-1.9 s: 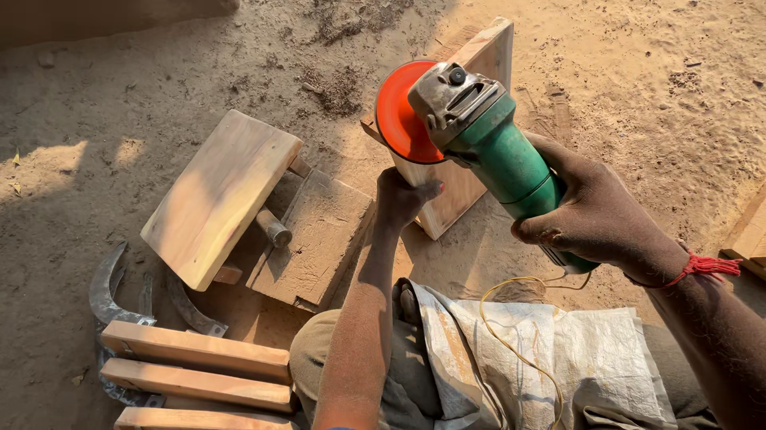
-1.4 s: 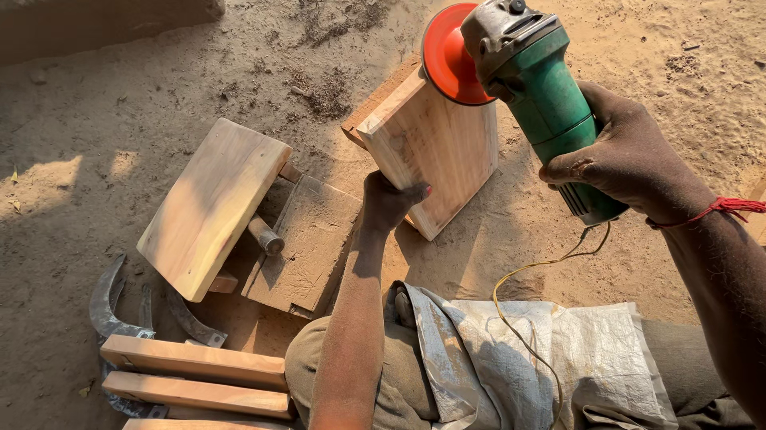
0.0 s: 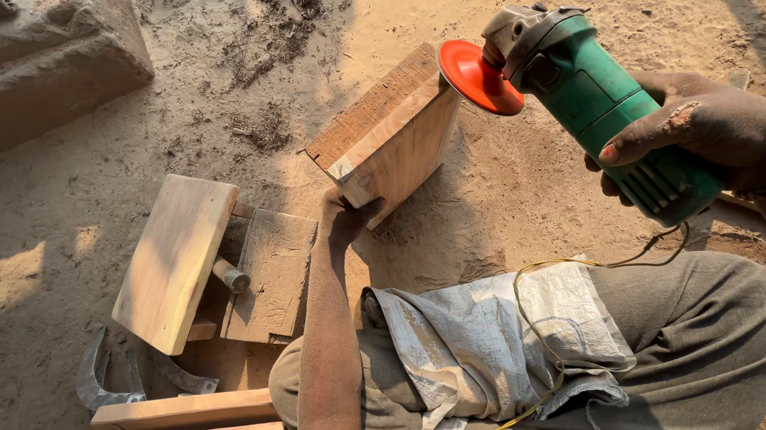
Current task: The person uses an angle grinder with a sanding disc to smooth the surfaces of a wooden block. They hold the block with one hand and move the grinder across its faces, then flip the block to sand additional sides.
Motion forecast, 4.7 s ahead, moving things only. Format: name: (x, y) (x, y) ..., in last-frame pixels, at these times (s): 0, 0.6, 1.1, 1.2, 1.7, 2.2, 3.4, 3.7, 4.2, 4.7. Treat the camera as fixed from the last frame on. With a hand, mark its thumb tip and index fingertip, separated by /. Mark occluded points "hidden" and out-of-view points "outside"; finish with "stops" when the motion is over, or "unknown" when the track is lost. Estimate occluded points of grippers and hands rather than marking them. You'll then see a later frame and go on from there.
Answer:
green angle grinder with orange sanding disc: (589, 98) (613, 152) (665, 137) (666, 132) (648, 133) (652, 145) (470, 193) (470, 185) (467, 170) (467, 175)
low wooden stool with two block legs: (389, 143) (347, 140) (386, 145) (384, 149) (390, 158) (429, 157) (468, 129) stops
left hand: (388, 201)/(371, 193) (368, 197)/(354, 191) (298, 136)/(219, 134) (370, 77)/(265, 71) (388, 107)/(323, 80) (404, 224)/(363, 180) (426, 216)/(396, 181) (424, 217)/(395, 182) (426, 214)/(392, 176) (428, 211)/(385, 171)
right hand: (602, 161)/(590, 116) (609, 190)/(601, 169) (641, 176)/(624, 167) (646, 172)/(632, 161) (632, 162)/(619, 143) (630, 185)/(631, 160) (503, 251)/(479, 177) (499, 245)/(479, 174) (493, 238)/(478, 169) (490, 237)/(475, 168)

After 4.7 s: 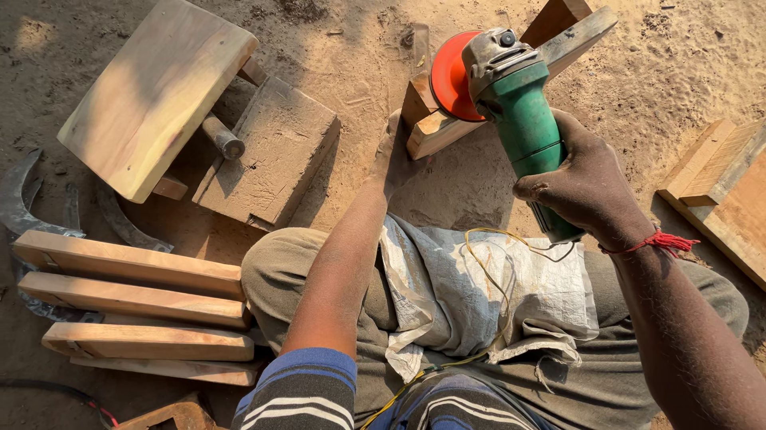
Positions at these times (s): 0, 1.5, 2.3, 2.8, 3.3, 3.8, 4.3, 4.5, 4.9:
green angle grinder with orange sanding disc: (523, 119) (671, 78) (635, 94) (594, 122) (534, 142) (546, 138) (530, 132) (527, 141) (521, 148)
low wooden stool with two block legs: (509, 87) (484, 96) (479, 108) (490, 101) (514, 88) (518, 87) (515, 90) stops
left hand: (441, 153)/(414, 95) (430, 157)/(410, 110) (425, 159)/(402, 112) (432, 157)/(409, 105) (429, 154)/(417, 105) (427, 160)/(413, 111) (424, 156)/(413, 109) (427, 165)/(411, 114) (426, 160)/(412, 106)
right hand: (521, 189)/(531, 117) (640, 138)/(667, 92) (620, 161)/(645, 101) (588, 192)/(598, 129) (541, 215)/(538, 142) (549, 212)/(557, 151) (529, 209)/(538, 137) (525, 217)/(537, 145) (523, 221)/(534, 153)

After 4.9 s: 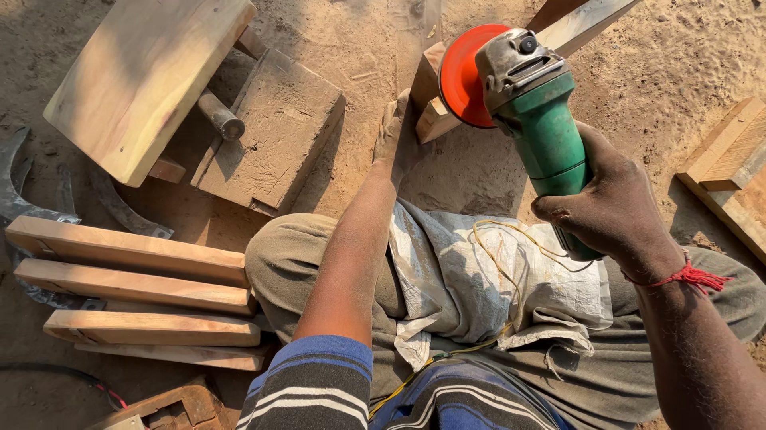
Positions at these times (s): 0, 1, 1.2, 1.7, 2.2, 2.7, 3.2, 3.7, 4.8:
green angle grinder with orange sanding disc: (543, 129) (619, 89) (665, 70) (618, 81) (642, 65) (699, 59) (592, 135) (662, 101) (610, 128)
low wooden stool with two block legs: (527, 67) (484, 79) (482, 84) (492, 78) (487, 81) (492, 77) (489, 79) (486, 80) (503, 80)
left hand: (435, 139)/(422, 81) (433, 140)/(415, 90) (429, 141)/(411, 93) (430, 136)/(410, 88) (430, 137)/(413, 92) (428, 141)/(413, 99) (430, 136)/(413, 96) (424, 143)/(410, 109) (430, 144)/(408, 91)
right hand: (543, 208)/(556, 134) (602, 162)/(625, 97) (645, 137)/(670, 81) (614, 153)/(624, 84) (633, 141)/(657, 74) (675, 124)/(716, 71) (595, 202)/(605, 132) (650, 172)/(675, 104) (602, 208)/(625, 136)

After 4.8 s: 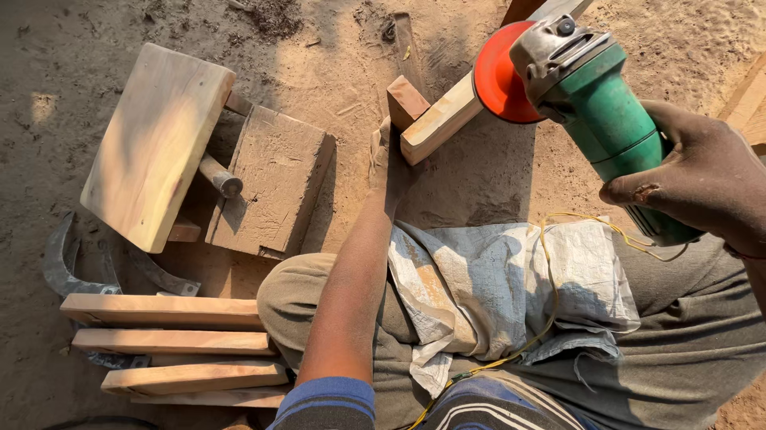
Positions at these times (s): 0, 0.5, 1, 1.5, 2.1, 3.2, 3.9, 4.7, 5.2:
green angle grinder with orange sanding disc: (601, 117) (552, 139) (537, 127) (530, 122) (529, 122) (596, 155) (523, 114) (562, 146) (581, 153)
low wooden stool with two block legs: (491, 81) (516, 61) (512, 64) (506, 66) (504, 67) (509, 68) (512, 61) (509, 65) (508, 69)
right hand: (606, 202)/(620, 122) (575, 221)/(575, 136) (575, 208)/(573, 135) (574, 199)/(571, 129) (574, 200)/(570, 126) (631, 242)/(625, 171) (563, 196)/(561, 130) (603, 230)/(596, 167) (622, 236)/(616, 176)

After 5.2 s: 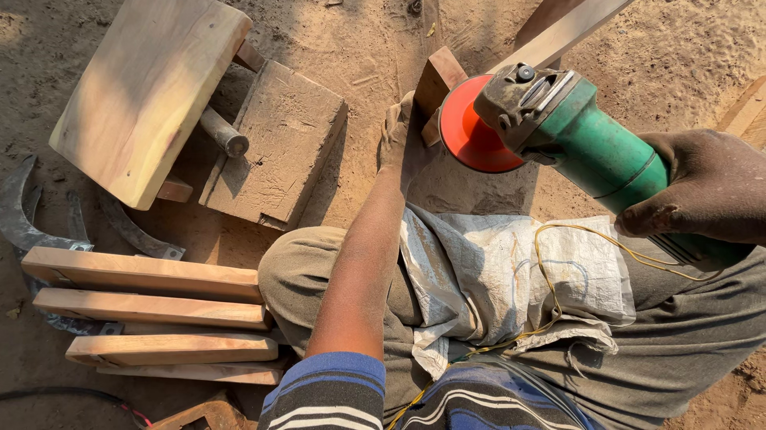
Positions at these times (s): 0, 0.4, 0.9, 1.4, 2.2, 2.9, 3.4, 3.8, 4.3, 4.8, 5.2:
green angle grinder with orange sanding disc: (596, 152) (627, 149) (560, 110) (573, 126) (580, 153) (624, 155) (560, 103) (574, 136) (580, 152) (599, 163) (606, 168)
left hand: (446, 135)/(424, 93) (439, 139)/(421, 90) (441, 140)/(424, 90) (441, 133)/(422, 89) (434, 120)/(422, 84) (439, 136)/(421, 91) (439, 136)/(421, 89) (443, 137)/(424, 93) (434, 125)/(419, 90) (443, 138)/(420, 93) (437, 137)/(419, 94)
right hand: (628, 235)/(624, 178) (645, 239)/(654, 176) (588, 193)/(593, 146) (602, 204)/(608, 160) (614, 233)/(617, 187) (639, 243)/(646, 184) (581, 181)/(592, 143) (598, 218)/(604, 174) (604, 233)/(611, 189) (624, 245)/(633, 197) (611, 250)/(625, 198)

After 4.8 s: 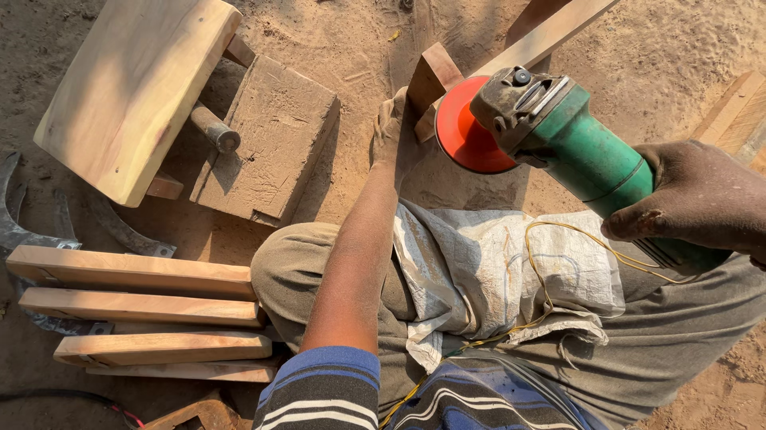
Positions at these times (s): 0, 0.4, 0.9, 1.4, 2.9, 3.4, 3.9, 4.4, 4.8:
green angle grinder with orange sanding disc: (589, 158) (595, 163) (603, 118) (692, 62) (708, 122) (622, 76) (501, 57) (551, 63) (637, 48)
low wooden stool with two block legs: (522, 56) (520, 55) (496, 75) (492, 75) (494, 68) (497, 85) (517, 53) (484, 69) (474, 77)
left hand: (435, 135)/(412, 89) (429, 133)/(411, 90) (428, 128)/(405, 96) (425, 135)/(405, 93) (441, 139)/(419, 87) (444, 122)/(407, 93) (440, 121)/(406, 95) (400, 130)/(389, 119) (394, 134)/(384, 131)
right hand: (614, 238)/(622, 191) (601, 243)/(614, 192) (613, 194)/(627, 156) (666, 122)/(690, 93) (668, 181)/(680, 157) (590, 157)/(600, 125) (510, 139)/(522, 100) (550, 138)/(568, 106) (619, 119)/(638, 102)

